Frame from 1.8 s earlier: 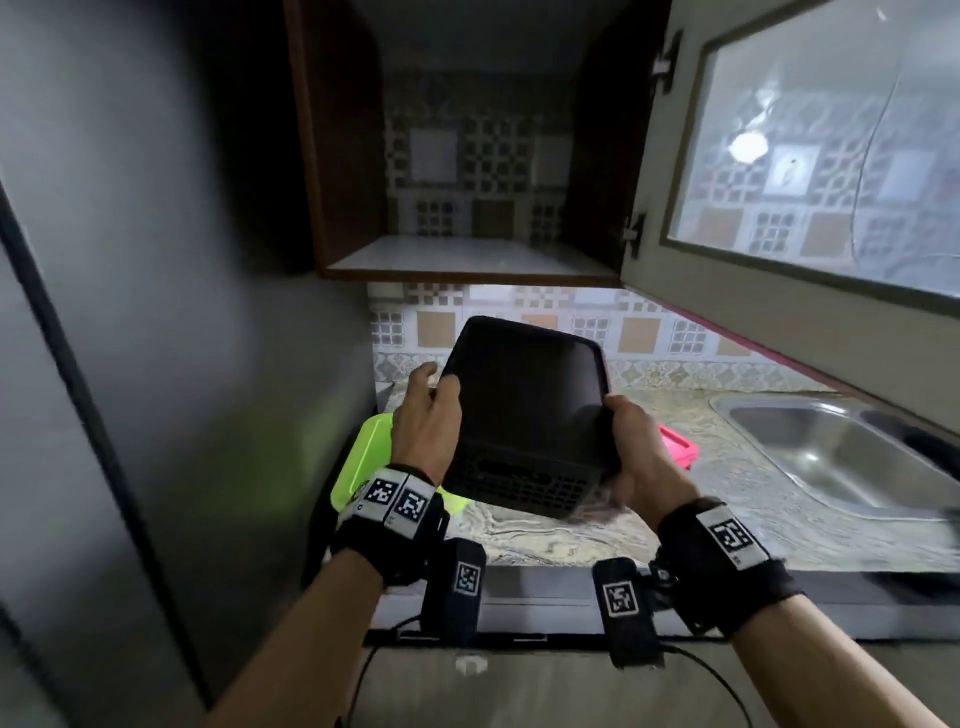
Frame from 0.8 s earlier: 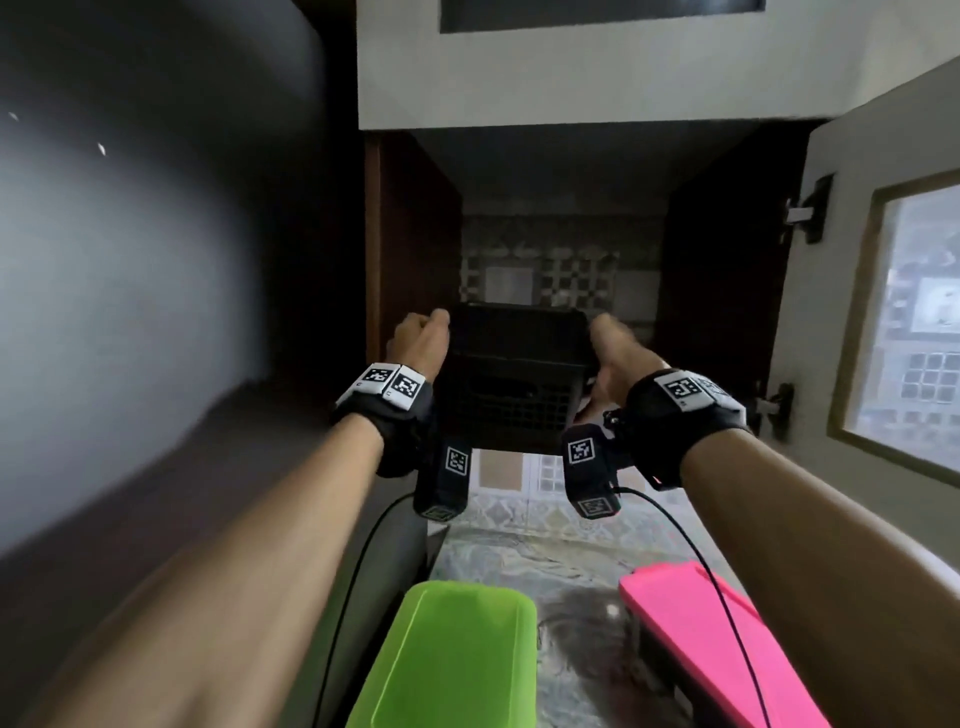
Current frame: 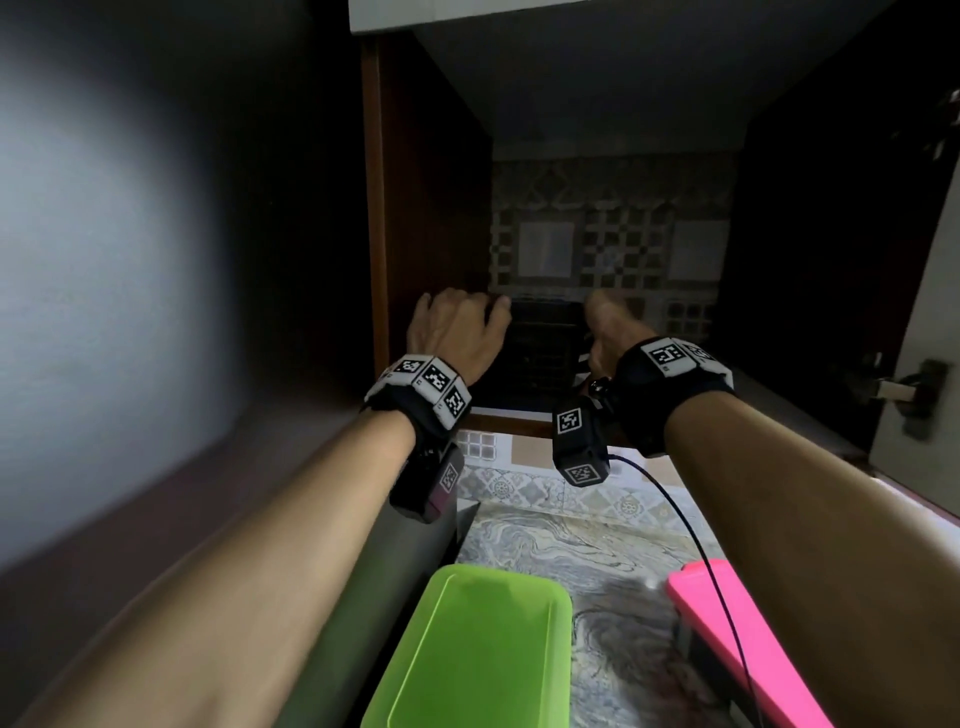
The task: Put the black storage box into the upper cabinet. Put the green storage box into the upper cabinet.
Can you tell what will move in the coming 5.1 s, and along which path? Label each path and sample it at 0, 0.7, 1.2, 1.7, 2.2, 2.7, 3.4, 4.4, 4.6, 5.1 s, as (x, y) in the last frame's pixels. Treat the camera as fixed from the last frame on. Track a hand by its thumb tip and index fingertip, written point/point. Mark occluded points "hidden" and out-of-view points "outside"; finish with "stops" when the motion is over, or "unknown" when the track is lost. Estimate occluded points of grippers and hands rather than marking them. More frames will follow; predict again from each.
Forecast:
black storage box: (525, 354) (483, 347) stops
clear storage box with green lid: (480, 657) (480, 657) (480, 657) (475, 683) (488, 687) outside outside (695, 443) (704, 438) (665, 377)
left hand: (503, 298)/(483, 325) (474, 331)/(458, 310) (412, 577)/(405, 573) (390, 692)/(365, 713) (399, 699)/(372, 703) outside outside/(374, 727) (527, 380)/(528, 386) (633, 407)/(523, 387) (624, 397)/(598, 366)
right hand: (591, 300)/(569, 309) (589, 322)/(562, 334) (620, 498)/(602, 502) (552, 682)/outside (576, 695)/(562, 715) outside outside (866, 449)/(899, 405) (842, 414)/(891, 391) (705, 385)/(764, 362)

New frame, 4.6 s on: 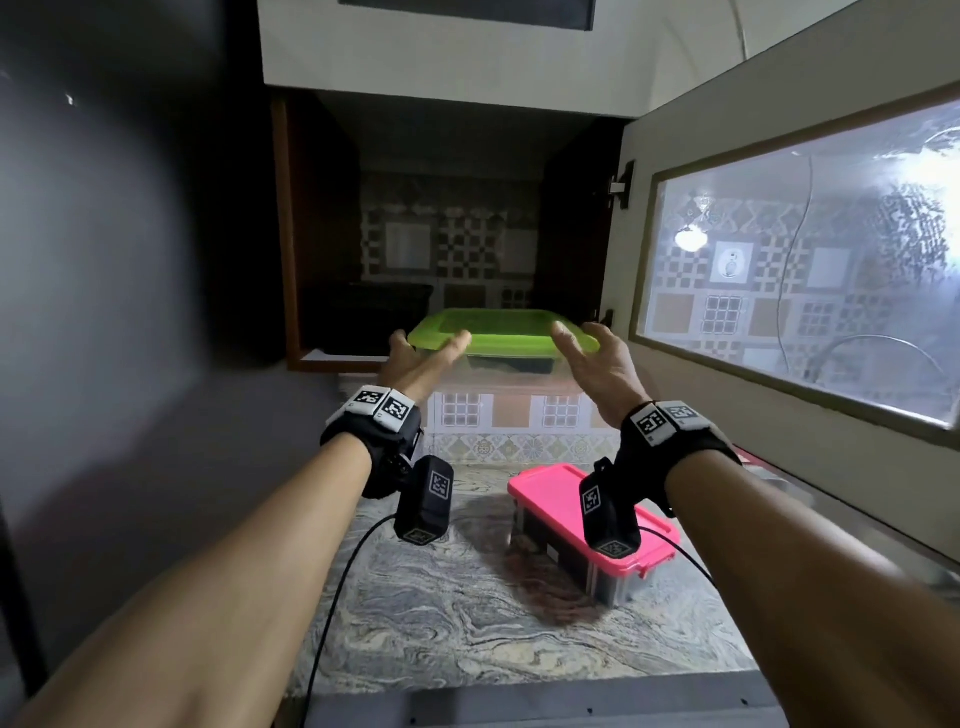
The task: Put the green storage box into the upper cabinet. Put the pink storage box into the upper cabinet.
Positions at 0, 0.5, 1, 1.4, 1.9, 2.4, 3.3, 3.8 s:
clear storage box with green lid: (501, 345) (489, 327) (494, 329) stops
clear storage box with pink lid: (578, 527) (578, 527) (578, 527) (578, 527) (583, 521) (561, 531) (426, 555) (405, 401)
left hand: (465, 328)/(405, 331) (466, 338)/(451, 322) (481, 362)/(470, 336) (539, 489)/(526, 486) (573, 518)/(553, 537) (526, 528)/(511, 538) (356, 536)/(374, 556) (297, 349)/(314, 374)
right hand: (546, 322)/(580, 320) (510, 329)/(542, 317) (540, 348)/(542, 336) (610, 475)/(612, 474) (636, 511)/(643, 522) (601, 529)/(604, 543) (503, 538)/(489, 552) (511, 380)/(498, 375)

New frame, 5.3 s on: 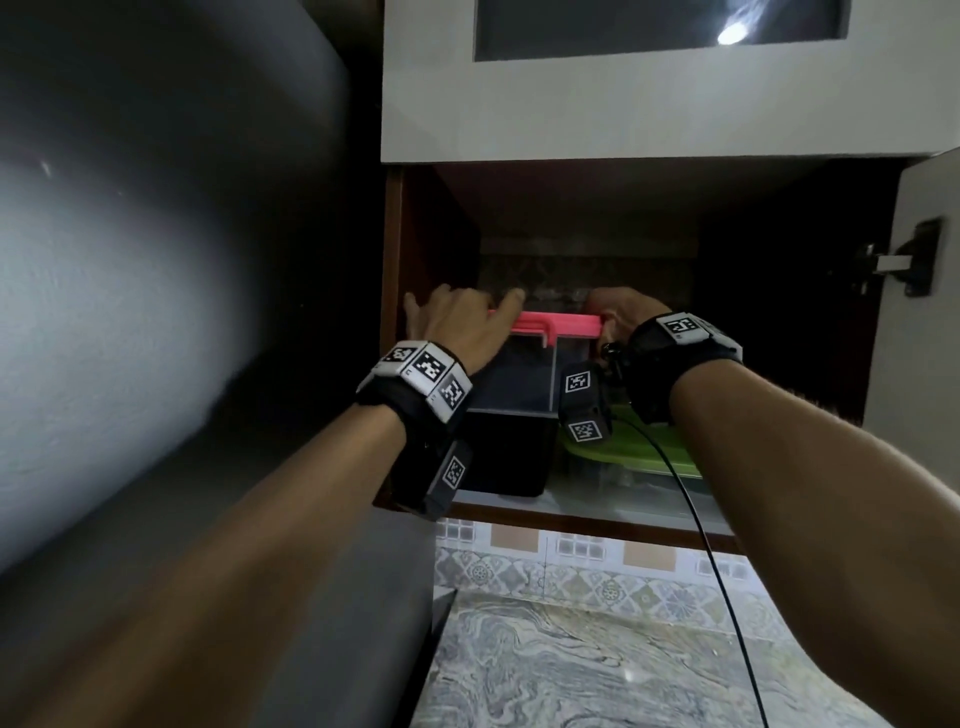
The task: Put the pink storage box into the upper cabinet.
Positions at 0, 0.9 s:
left hand: (517, 291)/(491, 329) (486, 323)/(457, 314)

